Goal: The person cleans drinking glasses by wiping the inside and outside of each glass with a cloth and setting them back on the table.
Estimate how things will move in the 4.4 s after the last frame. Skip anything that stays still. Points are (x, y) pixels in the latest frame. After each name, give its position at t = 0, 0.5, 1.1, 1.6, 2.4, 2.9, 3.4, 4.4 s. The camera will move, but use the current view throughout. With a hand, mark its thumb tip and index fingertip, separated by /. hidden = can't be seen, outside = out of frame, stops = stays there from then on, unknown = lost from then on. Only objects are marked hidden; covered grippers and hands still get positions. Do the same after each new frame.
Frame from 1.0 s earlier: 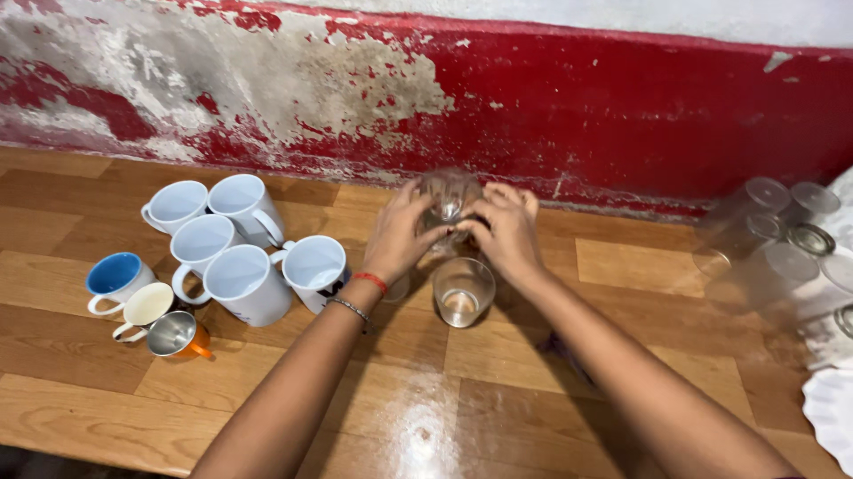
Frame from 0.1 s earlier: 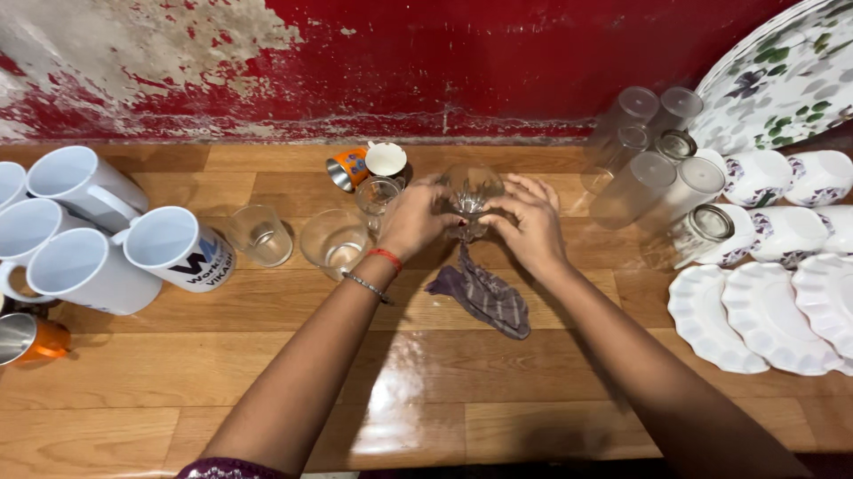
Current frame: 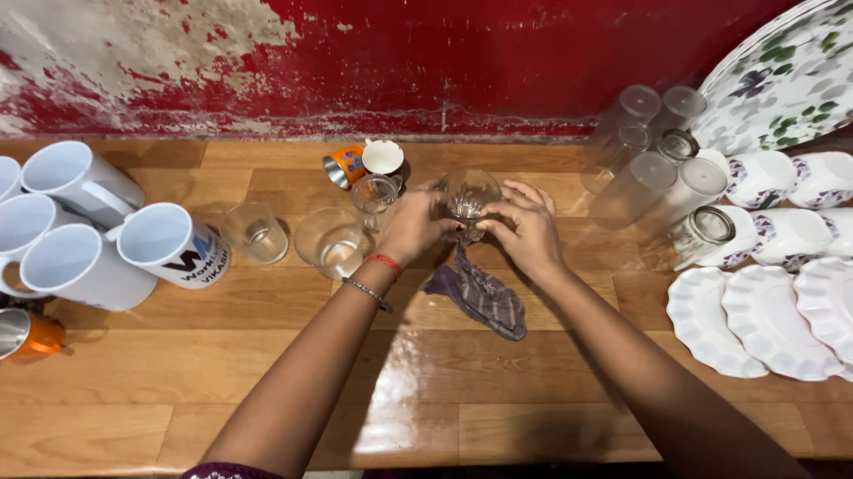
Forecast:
clear faceted drinking glass: (469, 204) (472, 204) (477, 203) (465, 206) (486, 240) (450, 223) (482, 254) (457, 220)
purple striped cloth: (482, 295) (482, 295) (531, 241) (545, 218) (494, 207) (475, 209) (501, 221) (466, 204)
left hand: (456, 228)/(454, 207) (465, 235)/(455, 197) (476, 232)/(471, 219) (483, 216)/(477, 216) (480, 198)/(489, 229) (431, 161)/(458, 199) (482, 211)/(494, 221) (424, 158)/(479, 187)
right hand: (480, 228)/(486, 212) (490, 258)/(497, 256) (538, 245)/(541, 234) (551, 211)/(556, 195) (489, 183)/(480, 206) (474, 212)/(476, 193) (458, 196)/(451, 211) (445, 182)/(455, 198)

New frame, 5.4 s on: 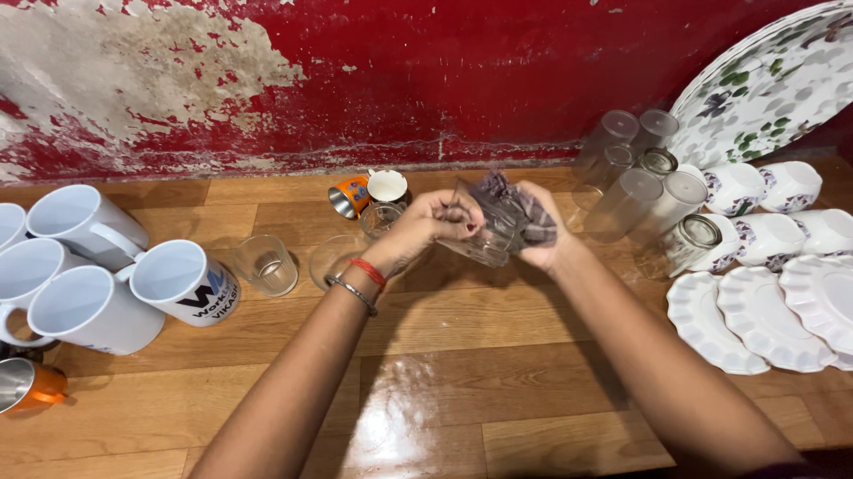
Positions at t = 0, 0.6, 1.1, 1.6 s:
clear faceted drinking glass: (485, 226) (446, 237) (453, 232) (457, 225)
purple striped cloth: (517, 213) (437, 225) (449, 202) (511, 176)
left hand: (472, 231)/(479, 218) (403, 179)/(451, 201) (411, 168)/(459, 182) (403, 163)/(457, 198)
right hand: (500, 182)/(485, 193) (450, 246)/(441, 210) (438, 201)/(439, 186) (506, 161)/(526, 129)

